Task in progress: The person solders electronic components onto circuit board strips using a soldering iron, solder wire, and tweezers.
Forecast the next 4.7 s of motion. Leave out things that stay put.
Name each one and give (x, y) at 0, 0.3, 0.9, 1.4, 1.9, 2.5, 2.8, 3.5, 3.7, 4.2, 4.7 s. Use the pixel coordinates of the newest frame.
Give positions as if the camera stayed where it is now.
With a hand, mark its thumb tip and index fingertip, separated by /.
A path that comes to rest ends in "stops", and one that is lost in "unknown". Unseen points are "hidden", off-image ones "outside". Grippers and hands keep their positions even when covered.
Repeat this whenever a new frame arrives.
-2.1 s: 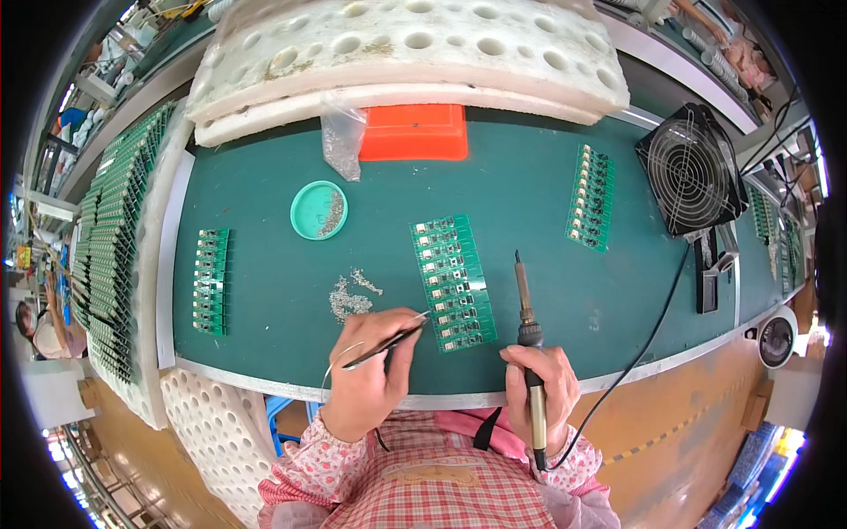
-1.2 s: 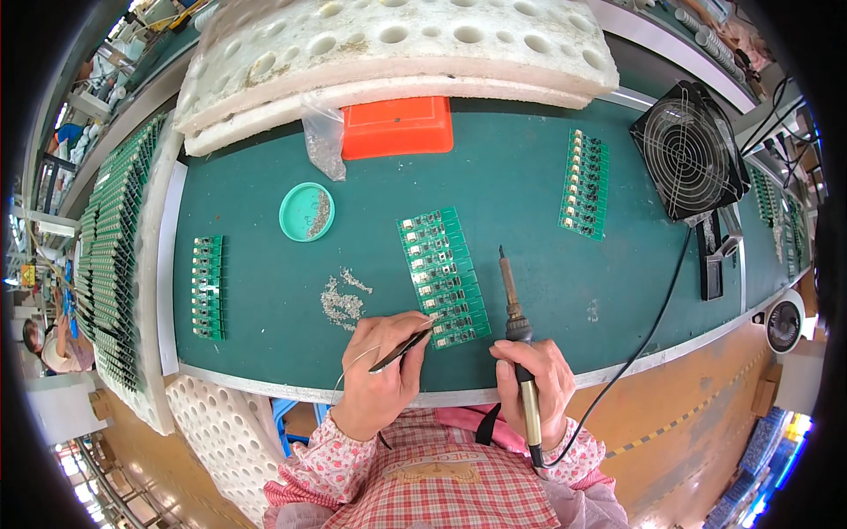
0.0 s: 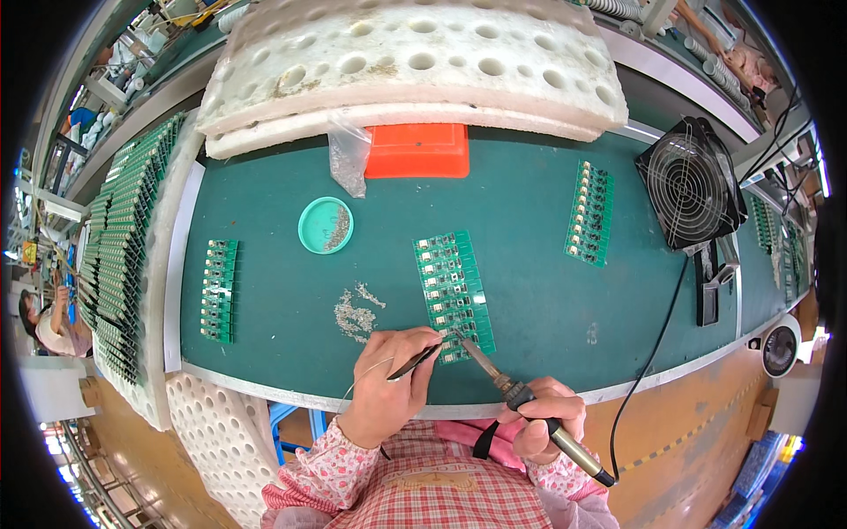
soldering iron: (525, 398) (523, 398) (517, 389) (514, 391) (509, 391) (506, 393) (540, 385) (502, 338) (519, 341) stops
black tweezers: (416, 360) (416, 361) (416, 362) (417, 361) (419, 358) (419, 356) (418, 357) (343, 336) (341, 330) (349, 335) (353, 332)
solder wire: (376, 365) (375, 365) (378, 365) (378, 364) (379, 361) (379, 360) (378, 360) (305, 359) (307, 351) (313, 352) (317, 349)
left hand: (429, 352)/(436, 338) (431, 351)/(438, 337) (431, 351)/(437, 335) (431, 350)/(437, 334) (433, 349)/(438, 335) (434, 348)/(438, 333) (434, 349)/(438, 333) (358, 334)/(361, 324) (361, 325)/(365, 317) (370, 328)/(370, 322) (372, 325)/(372, 318)
right hand: (518, 421)/(525, 405) (517, 420)/(524, 406) (509, 388)/(510, 381) (505, 392)/(505, 385) (498, 397)/(502, 388) (489, 395)/(495, 387) (526, 385)/(533, 380) (471, 364)/(489, 326) (486, 367)/(507, 335) stops

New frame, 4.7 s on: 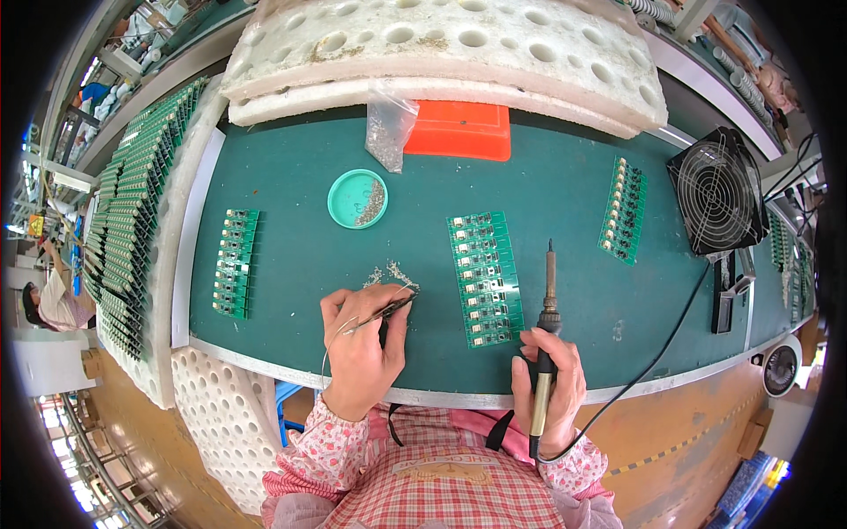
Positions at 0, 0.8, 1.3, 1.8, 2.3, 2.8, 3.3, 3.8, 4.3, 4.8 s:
soldering iron: (548, 336) (550, 343) (548, 343) (544, 334) (551, 348) (562, 402) (557, 402) (553, 385) (544, 389) (546, 392)
black tweezers: (380, 313) (401, 339) (437, 355) (438, 357) (441, 357) stops
solder wire: (340, 329) (364, 345) (397, 357) (399, 358) stops
left hand: (400, 306)/(402, 300) (424, 330)/(432, 320) (456, 344)/(466, 335) stops
right hand: (514, 359)/(537, 330) (518, 359)/(541, 336) (516, 360)/(539, 337) (510, 355)/(536, 325) (518, 365)/(542, 345) (553, 420)/(559, 401) (547, 414)/(553, 400) (537, 378)/(540, 372) (520, 385)/(531, 378) (528, 387)/(538, 382)

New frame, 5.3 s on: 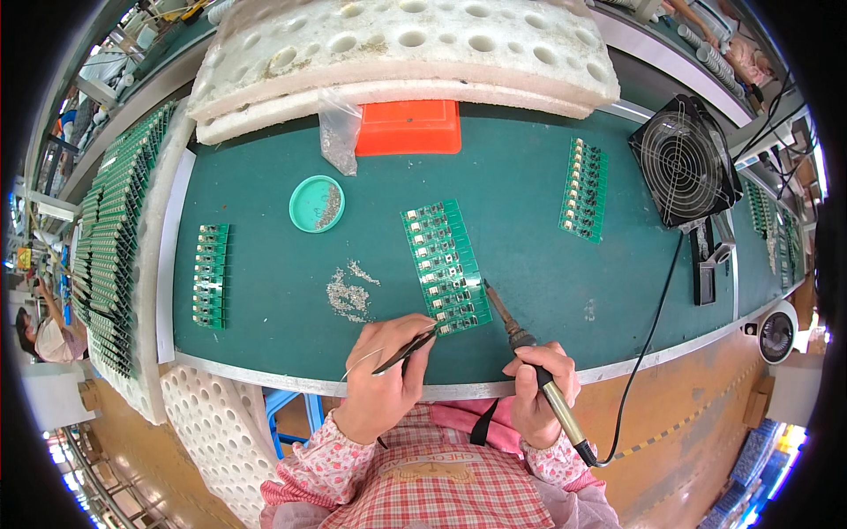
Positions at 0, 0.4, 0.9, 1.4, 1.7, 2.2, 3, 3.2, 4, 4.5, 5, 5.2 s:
soldering iron: (531, 357) (537, 359) (536, 358) (536, 358) (536, 359) (537, 362) (536, 370) (535, 366) (526, 401) (525, 403) (512, 392) (504, 393)
black tweezers: (405, 350) (336, 320) (345, 310) (348, 310) (347, 309) (384, 352) (406, 369) (407, 365) stops
solder wire: (367, 357) (301, 344) (311, 329) (312, 329) (311, 328) (346, 359) (369, 372) (369, 368) (373, 367) stops
left hand: (423, 340)/(427, 327) (357, 314)/(358, 305) (367, 302)/(366, 292) (368, 302)/(369, 291) (365, 302)/(362, 303) (402, 336)/(409, 328) (425, 354)/(432, 341) (426, 350)/(432, 335) stops
right hand: (511, 362)/(523, 351) (521, 368)/(531, 354) (524, 369)/(534, 354) (524, 371)/(532, 354) (523, 370)/(532, 354) (524, 373)/(533, 358) (517, 377)/(529, 363) (516, 375)/(530, 360) (519, 421)/(519, 405) (516, 420)/(520, 405) (495, 396)/(506, 388) (487, 398)/(499, 388)

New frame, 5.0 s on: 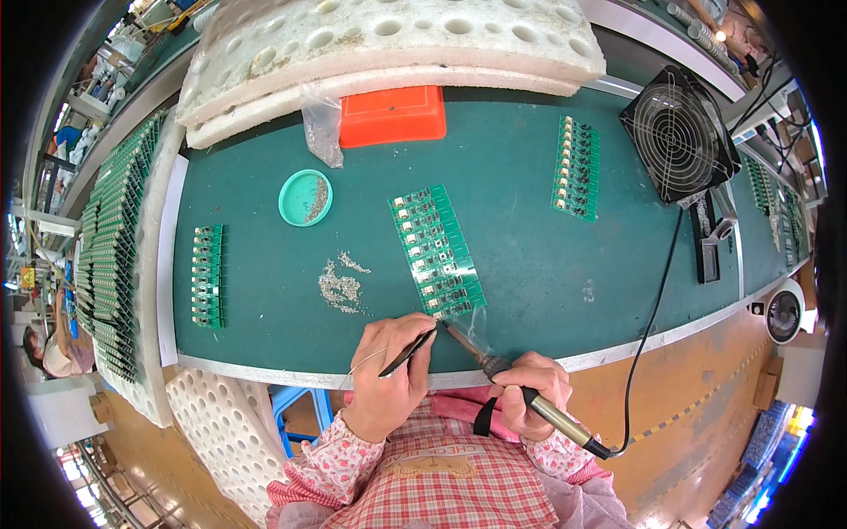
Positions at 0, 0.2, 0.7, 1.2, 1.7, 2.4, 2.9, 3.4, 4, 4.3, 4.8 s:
soldering iron: (511, 378) (502, 380) (495, 391) (527, 360) (484, 272) (535, 361) (584, 375) (551, 381) (536, 384) (521, 394) (564, 330)
black tweezers: (408, 352) (409, 351) (408, 352) (399, 349) (271, 327) (277, 315) stops
solder wire: (371, 356) (372, 354) (372, 355) (360, 354) (222, 361) (441, 382) (428, 365) stops
left hand: (426, 336)/(429, 323) (427, 337)/(430, 324) (428, 337)/(431, 323) (420, 340)/(421, 325) (265, 350)/(259, 341) (482, 395)/(471, 394) (468, 356)/(453, 371) (466, 352)/(452, 365) (468, 351)/(457, 359) stops
right hand: (494, 383)/(504, 374) (486, 385)/(497, 375) (480, 393)/(486, 388) (505, 365)/(512, 359) (446, 316)/(479, 248) (510, 397)/(506, 383) (564, 373)/(569, 365) (534, 379)/(545, 375) (520, 381)/(528, 379) (510, 393)/(509, 388) (539, 337)/(547, 313)

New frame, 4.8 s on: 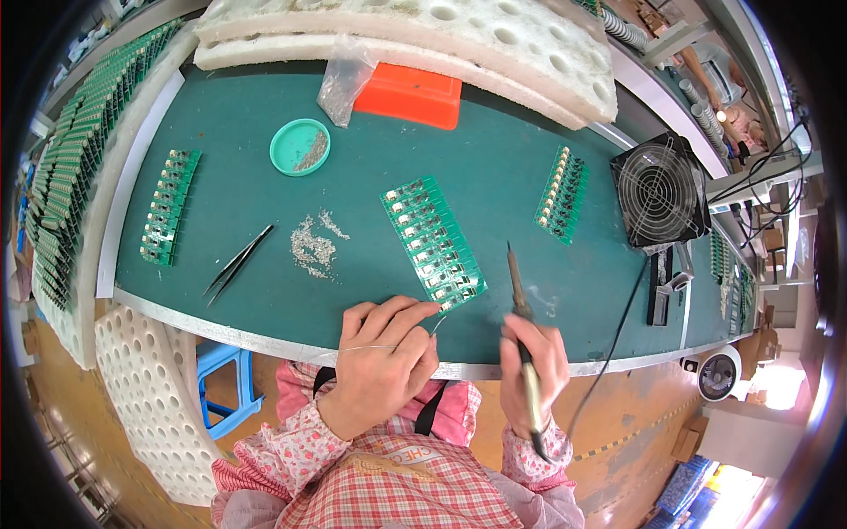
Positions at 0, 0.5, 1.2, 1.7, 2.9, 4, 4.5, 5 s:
soldering iron: (525, 337) (533, 355) (492, 373) (472, 381) (511, 360) (687, 297) (603, 379) (504, 377)
solder wire: (384, 346) (365, 338) (374, 341) (376, 341) (374, 340) (354, 336) (355, 332) (365, 337)
green circuit board strip: (434, 243) (434, 243) (434, 243) (434, 243) (434, 243) (437, 269) stops
left hand: (428, 342)/(417, 349) (410, 339)/(399, 344) (420, 334)/(413, 331) (421, 336)/(417, 330) (421, 333)/(412, 334) (413, 337)/(404, 342) (408, 329)/(397, 339) (421, 334)/(411, 335)
right hand: (498, 340)/(513, 317) (505, 348)/(520, 336) (469, 369)/(486, 362) (456, 365)/(460, 365) (512, 351)/(512, 352) (685, 287)/(686, 285) (613, 363)/(601, 359) (487, 376)/(497, 368)

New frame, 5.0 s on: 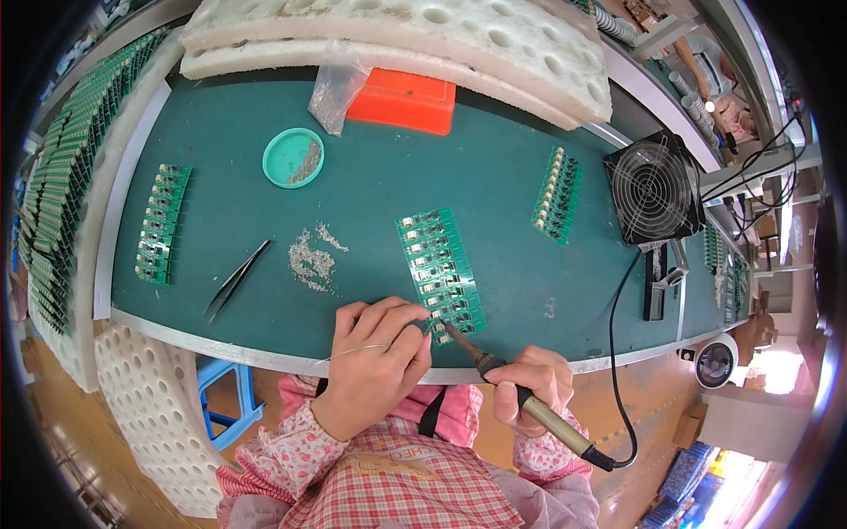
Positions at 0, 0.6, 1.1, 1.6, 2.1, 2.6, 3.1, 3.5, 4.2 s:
soldering iron: (508, 381) (493, 382) (475, 398) (528, 387) (503, 386) (509, 370) (487, 375) (487, 384) (470, 349)
solder wire: (368, 346) (371, 347) (373, 348) (374, 340) (376, 337) (372, 328) (372, 328) (370, 328) (383, 365)
right hand: (492, 380)/(500, 372) (471, 378)/(477, 374) (452, 386)/(464, 383) (516, 378)/(523, 375) (483, 376)/(496, 373) (484, 362)/(497, 357) (463, 367)/(474, 360) (465, 372)/(475, 369) (460, 378)/(444, 361)

